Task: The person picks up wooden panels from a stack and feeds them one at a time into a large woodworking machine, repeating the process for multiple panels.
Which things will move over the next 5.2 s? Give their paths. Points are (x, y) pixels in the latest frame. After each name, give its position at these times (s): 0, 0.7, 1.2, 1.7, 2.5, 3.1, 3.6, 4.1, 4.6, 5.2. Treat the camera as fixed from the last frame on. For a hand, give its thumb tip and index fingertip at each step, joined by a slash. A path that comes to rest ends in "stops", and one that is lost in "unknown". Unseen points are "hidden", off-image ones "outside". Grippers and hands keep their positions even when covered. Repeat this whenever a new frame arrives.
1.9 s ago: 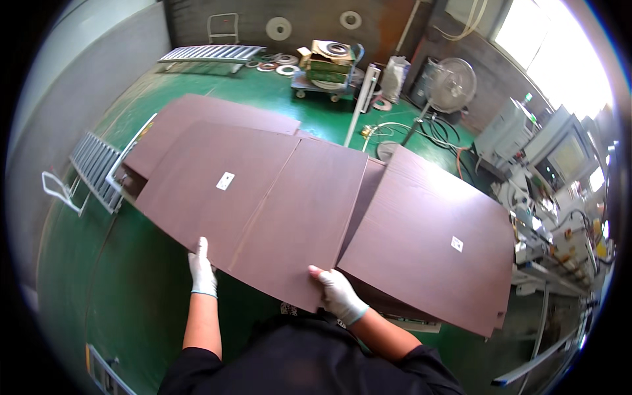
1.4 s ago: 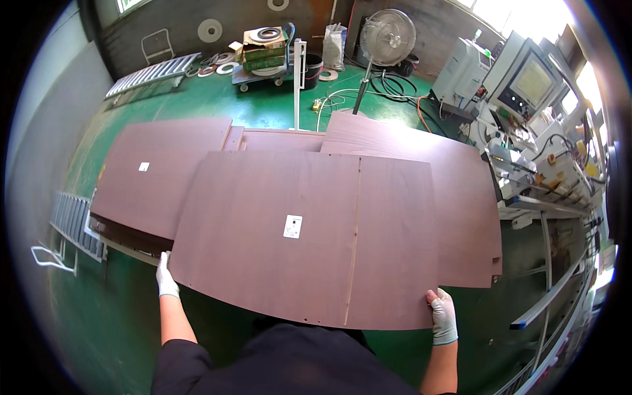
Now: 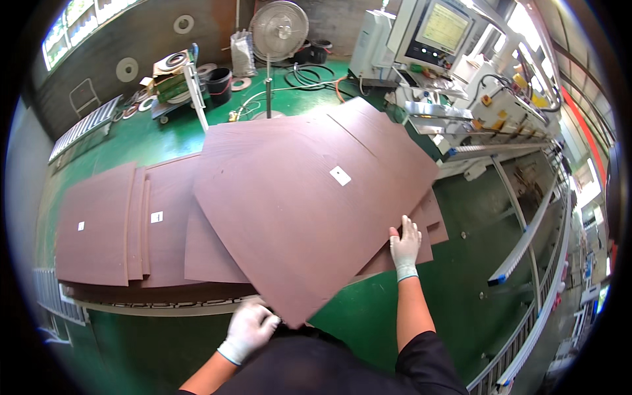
brown wooden panel with cross groove: (321, 188) (403, 216) (445, 239) (519, 194) (534, 180) (522, 160) (522, 133) (522, 131) (518, 137) (538, 138)
left hand: (276, 320)/(271, 320) (258, 276)/(253, 259) (325, 306)/(320, 303) (401, 280)/(394, 280) (454, 239)/(448, 244) (456, 215)/(454, 222) (450, 204)/(453, 213) (441, 158)/(433, 153) (445, 153)/(440, 158) (424, 173)/(415, 169)
right hand: (391, 230)/(405, 216) (411, 263)/(417, 265) (446, 268)/(441, 269) (475, 246)/(474, 252) (494, 231)/(491, 235) (477, 239)/(470, 239) (491, 233)/(482, 230) (500, 226)/(492, 223) (511, 219)/(502, 219) (499, 200)/(491, 205)

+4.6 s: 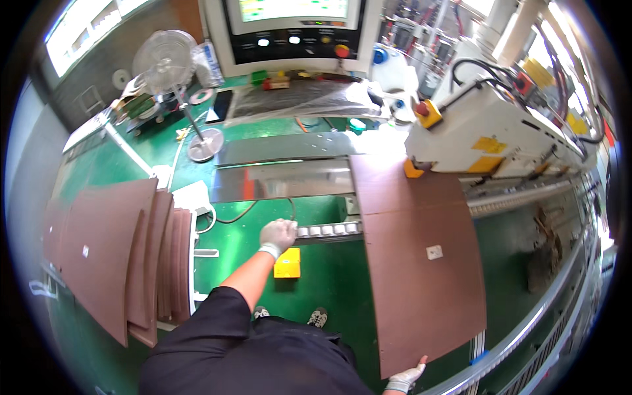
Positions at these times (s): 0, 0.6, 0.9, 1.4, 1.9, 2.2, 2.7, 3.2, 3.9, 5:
brown wooden panel with cross groove: (430, 255) (498, 311) stops
brown wooden panel with white label: (91, 252) (91, 252) (96, 250) (106, 273) (152, 284) (200, 280) (236, 268) (235, 256) (292, 240) (420, 236)
left hand: (294, 223)/(290, 229) (132, 269)/(124, 261) (119, 329)/(129, 331) (181, 350)/(199, 358) (145, 354)/(155, 346) (146, 351)/(154, 340) (174, 321)/(185, 313) (200, 310)/(214, 311) (177, 301)/(186, 303) (284, 276)/(272, 271)
right hand: (427, 355)/(417, 344) (420, 317)/(408, 314) (335, 286)/(328, 286) (198, 321)/(201, 320) (268, 314)/(265, 312) (332, 310)/(330, 308) (410, 302)/(399, 294) (392, 300)/(379, 287) (389, 296)/(373, 284) (411, 290)/(393, 279)

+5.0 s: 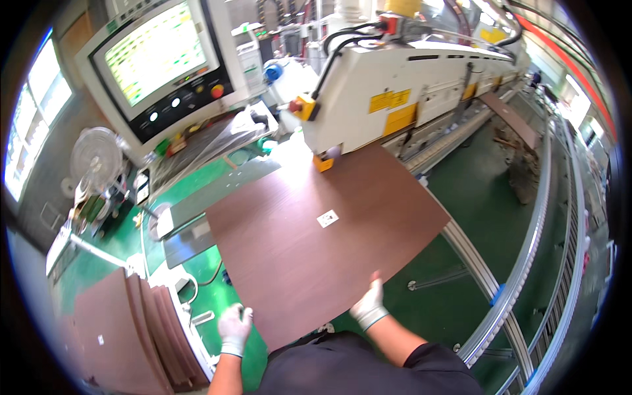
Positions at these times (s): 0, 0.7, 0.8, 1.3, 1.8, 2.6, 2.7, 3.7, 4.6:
brown wooden panel with white label: (321, 225) (347, 198) (360, 196) (478, 101) stops
brown wooden panel with white label: (105, 338) (105, 338) (105, 338) (105, 338) (104, 356) (111, 375) (114, 379) (162, 347) (214, 286)
left hand: (251, 309)/(241, 309) (247, 285)/(231, 268) (251, 283)/(237, 264) (192, 355)/(180, 346) outside/(155, 394) outside outside outside (184, 382)/(191, 376)
right hand: (377, 271)/(355, 268) (417, 238)/(400, 235) (425, 234)/(409, 230) (316, 321)/(315, 321) (306, 295)/(303, 295) (241, 362)/(243, 360) (233, 373)/(236, 371) (305, 314)/(300, 318) (357, 285)/(342, 283)

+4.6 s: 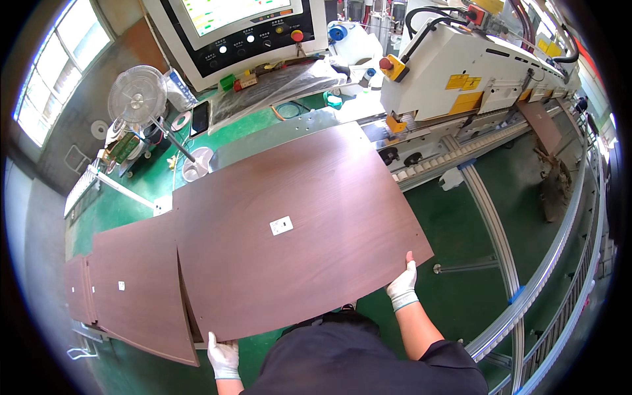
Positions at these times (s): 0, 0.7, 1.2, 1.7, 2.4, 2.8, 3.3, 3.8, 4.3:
brown wooden panel with white label: (288, 225) (336, 199) (365, 187) (419, 159) (485, 138) (510, 145) (526, 153) stops
left hand: (208, 332)/(216, 326) (238, 319)/(251, 316) (311, 315)/(317, 320) (338, 207)/(325, 186) (364, 203)/(349, 192) (359, 193)/(346, 190) (294, 304)/(290, 301) (206, 379)/(215, 368) (210, 345)/(222, 343)
right hand: (412, 250)/(397, 247) (436, 239)/(421, 235) (476, 215)/(463, 211) (420, 247)/(400, 241) (443, 240)/(433, 240) (471, 213)/(464, 210) (357, 300)/(358, 302) (374, 249)/(374, 252) (271, 322)/(271, 321)

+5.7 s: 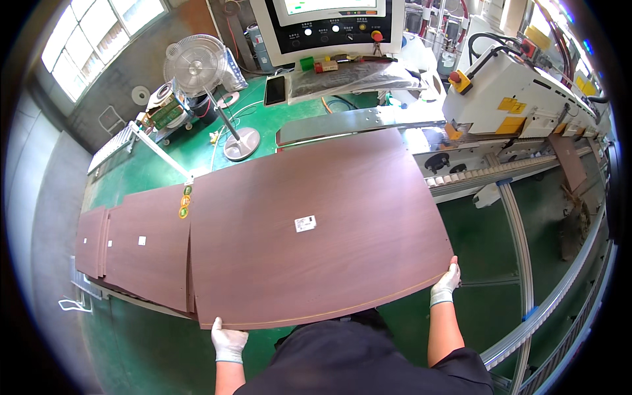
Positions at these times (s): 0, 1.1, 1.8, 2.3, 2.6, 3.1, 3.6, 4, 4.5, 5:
brown wooden panel with edge groove: (311, 225) (388, 195) (441, 184) (476, 175) (491, 177) (574, 150) stops
brown wooden panel with colorful stickers: (146, 243) (146, 243) (146, 243) (146, 243) (146, 243) (146, 243) (146, 243) (146, 243) (146, 249) (152, 268)
left hand: (218, 316)/(230, 306) (299, 299)/(311, 300) (347, 196)/(331, 179) (375, 183)/(365, 164) (380, 188)/(372, 185) (373, 211)/(366, 193) (254, 322)/(258, 326) (195, 317)/(201, 315) (183, 301)/(192, 305) (227, 315)/(234, 317)
right hand: (453, 255)/(450, 253) (492, 241)/(479, 239) (465, 249)/(453, 245) (473, 243)/(458, 240) (471, 246)/(463, 248) (453, 249)/(452, 246) (389, 261)/(387, 259) (383, 272)/(380, 271) (380, 279)/(380, 279) (312, 296)/(311, 297)

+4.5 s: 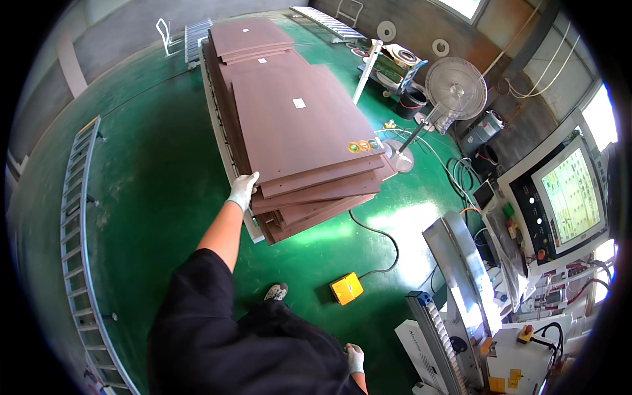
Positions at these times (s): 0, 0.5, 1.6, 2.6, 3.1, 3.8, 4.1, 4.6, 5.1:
brown wooden panel with colorful stickers: (302, 115) (297, 135) (390, 265) (440, 325) (450, 351) (456, 376) (460, 383) (469, 392) hidden
left hand: (258, 171)/(256, 181) (271, 229)/(270, 236) (269, 207)/(272, 215) (350, 266)/(340, 269) (384, 321)/(368, 317) (427, 304)/(415, 300) (426, 296)/(414, 291) (399, 295)/(411, 282) (233, 221)/(238, 227)
right hand: (348, 344)/(347, 342) (322, 299)/(318, 297) (392, 357)/(389, 354) (407, 384)/(408, 370) outside outside/(414, 390) outside (363, 350)/(363, 350) (354, 359)/(351, 361)

